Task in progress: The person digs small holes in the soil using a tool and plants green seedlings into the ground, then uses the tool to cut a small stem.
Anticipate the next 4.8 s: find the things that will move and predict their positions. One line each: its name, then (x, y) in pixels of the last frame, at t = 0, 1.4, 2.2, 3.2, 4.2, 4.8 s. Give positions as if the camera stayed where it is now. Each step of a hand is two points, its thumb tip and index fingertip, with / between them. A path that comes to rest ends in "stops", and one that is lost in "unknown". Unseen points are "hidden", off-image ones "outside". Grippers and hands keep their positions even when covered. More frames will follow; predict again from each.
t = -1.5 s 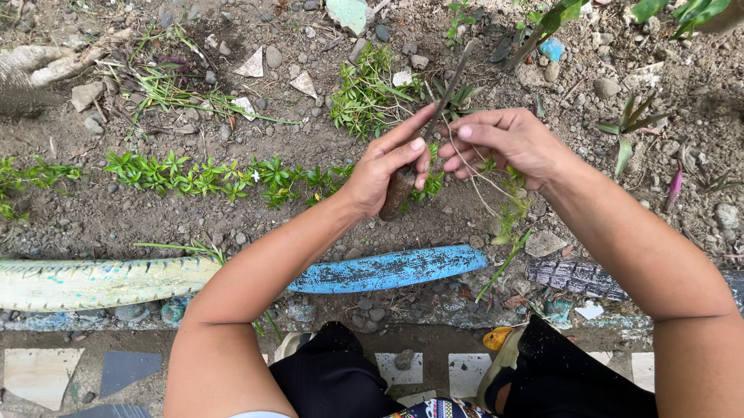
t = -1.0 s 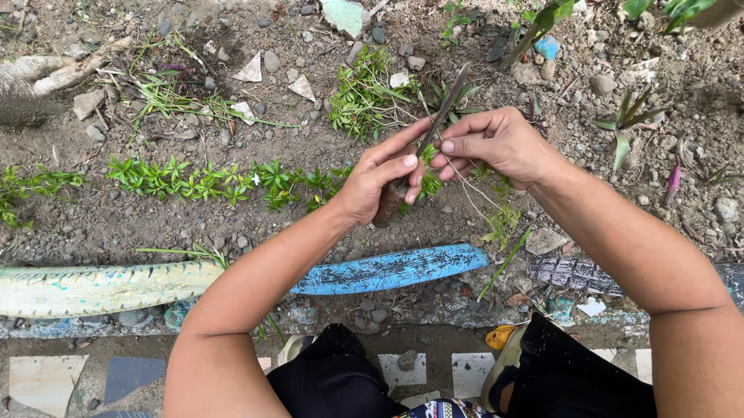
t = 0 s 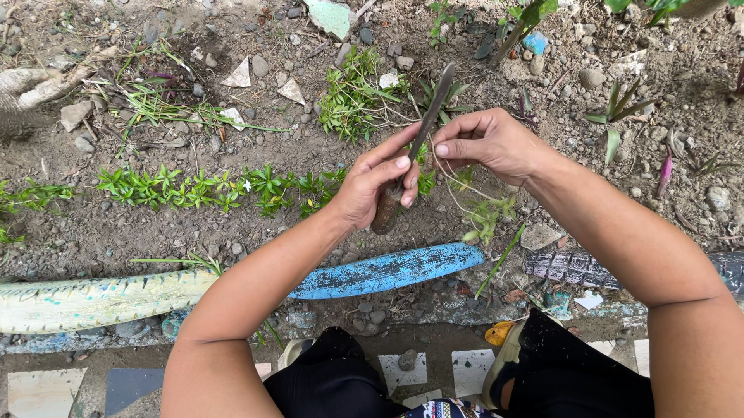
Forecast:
wooden-handled knife: (416, 147) (418, 141) (406, 154) (406, 153) (407, 170) (404, 162)
thin-stemmed green seedling: (474, 206) (474, 195) (471, 193) (451, 201) (452, 209) (457, 207)
left hand: (405, 162)/(421, 124) (417, 162)/(413, 120) (415, 159)/(406, 124) (409, 164)/(409, 116) (413, 183)/(410, 127) (413, 175)/(408, 128)
right hand: (444, 148)/(435, 144) (434, 151)/(435, 115) (426, 153)/(428, 119) (427, 149)/(421, 143) (428, 163)/(425, 160) (430, 163)/(434, 152)

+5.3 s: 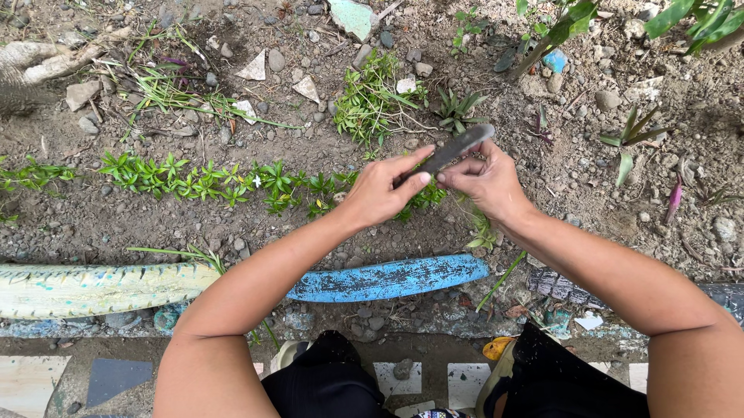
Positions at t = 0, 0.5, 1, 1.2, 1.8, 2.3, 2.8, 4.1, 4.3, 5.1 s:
wooden-handled knife: (424, 170) (421, 167) (426, 173) (425, 174) (432, 178) (411, 156) (372, 146) (365, 169) stops
thin-stemmed green seedling: (478, 221) (471, 223) (465, 225) (469, 230) (475, 232) (472, 233) (473, 208) (459, 177) (452, 187) (451, 211)
left hand: (427, 182)/(428, 143) (424, 177)/(428, 149) (429, 186)/(435, 153) (427, 188)/(433, 154) (433, 194)/(435, 144) (422, 168)/(413, 124) (394, 151)/(388, 106) (457, 176)/(455, 171) (438, 186)/(446, 179) (442, 201)/(437, 206)
right hand: (445, 174)/(458, 149) (442, 183)/(450, 163) (444, 184)/(448, 167) (446, 183)/(443, 174) (447, 192)/(445, 182) (450, 190)/(449, 187) (464, 173)/(462, 169) (487, 167)/(481, 173) (469, 198)/(460, 192) (468, 219)/(459, 200)

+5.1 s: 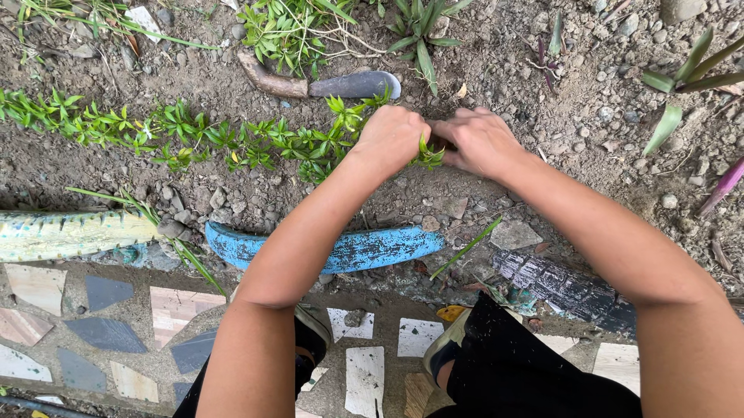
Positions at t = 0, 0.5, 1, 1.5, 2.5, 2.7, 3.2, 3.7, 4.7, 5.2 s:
thin-stemmed green seedling: (425, 151) (418, 149) (412, 144) (419, 129) (421, 147) (422, 158) (418, 156) (415, 145) (428, 144) (422, 145)
left hand: (415, 137)/(410, 142) (365, 136)/(378, 119) (397, 199)/(404, 195) (400, 177)/(392, 168) (404, 158)/(408, 154) (406, 156)/(407, 152) (403, 153)/(408, 161) (404, 147)/(409, 145) (410, 191)/(394, 172) (401, 143)/(405, 132)
right hand: (445, 164)/(440, 136) (435, 147)/(420, 134) (423, 146)/(419, 140) (417, 144)/(423, 126) (434, 156)/(418, 133) (457, 112)/(444, 82) (419, 135)/(408, 113) (426, 138)/(409, 118) (427, 149)/(425, 138) (471, 154)/(469, 111)

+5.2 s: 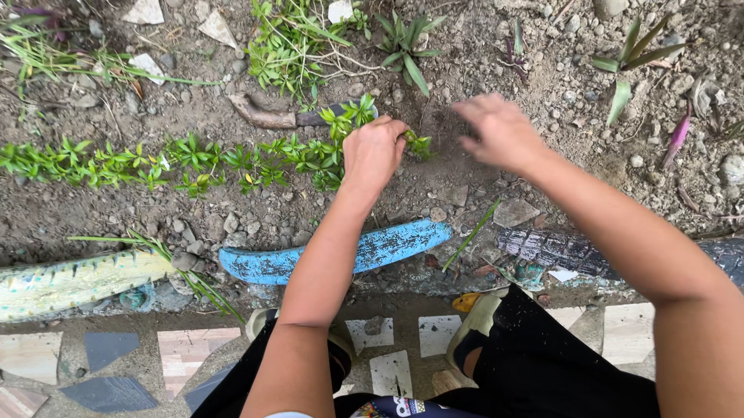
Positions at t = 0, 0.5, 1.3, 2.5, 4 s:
left hand: (401, 141)/(403, 131) (404, 135)/(397, 130) (402, 145)/(394, 137) (377, 119)/(373, 110) (334, 120)/(334, 114)
right hand: (462, 144)/(454, 106) (464, 177)/(459, 134) (421, 190)/(403, 179) (415, 174)/(414, 133) (378, 139)/(364, 140)

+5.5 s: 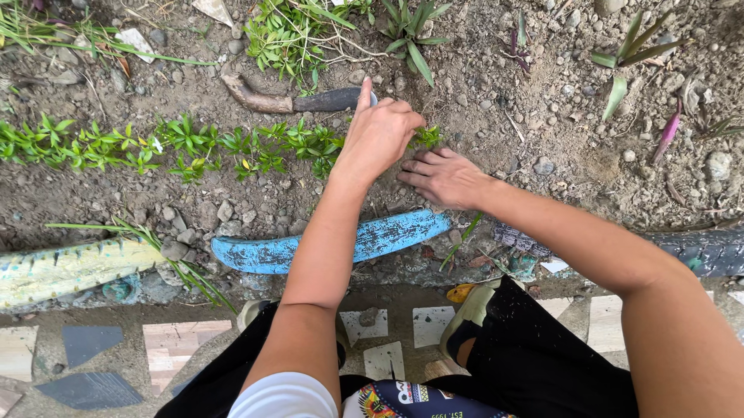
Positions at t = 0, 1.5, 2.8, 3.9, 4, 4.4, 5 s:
left hand: (409, 132)/(419, 128) (322, 58)/(319, 45) (303, 60)/(303, 52) (396, 87)/(396, 77) (398, 87)/(398, 77) (345, 71)/(345, 60) (255, 94)/(249, 74)
right hand: (423, 196)/(403, 178) (455, 140)/(455, 110) (416, 148)/(415, 132) (448, 181)/(433, 162) (446, 199)/(422, 169) (457, 176)/(453, 169) (440, 147)/(434, 127)

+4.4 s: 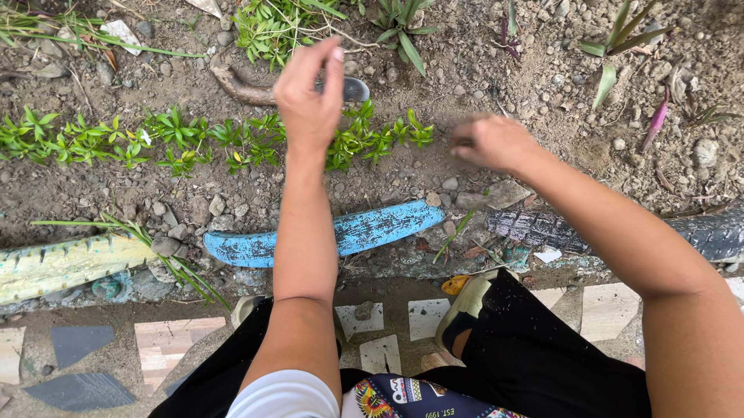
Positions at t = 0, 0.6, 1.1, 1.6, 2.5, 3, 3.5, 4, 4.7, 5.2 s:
wooden-handled knife: (287, 95) (287, 95) (291, 91) (294, 49) (361, 67) (409, 53) (416, 61) (437, 73) (451, 84) (490, 188)
left hand: (340, 55)/(340, 44) (249, 82)/(243, 62) (258, 104)/(267, 68) (277, 76)/(248, 56) (345, 62)/(342, 58) (391, 57)/(389, 50) (389, 64)/(389, 56) (409, 82)/(412, 66) (430, 111)/(426, 92) (468, 203)/(470, 185)
right hand: (452, 165)/(449, 158) (435, 136)/(429, 116) (432, 132)/(410, 115) (426, 138)/(418, 110) (464, 145)/(472, 118) (479, 126)/(486, 87) (475, 175)/(474, 156) (461, 151)/(457, 140) (465, 194)/(457, 181) (528, 150)/(523, 140)

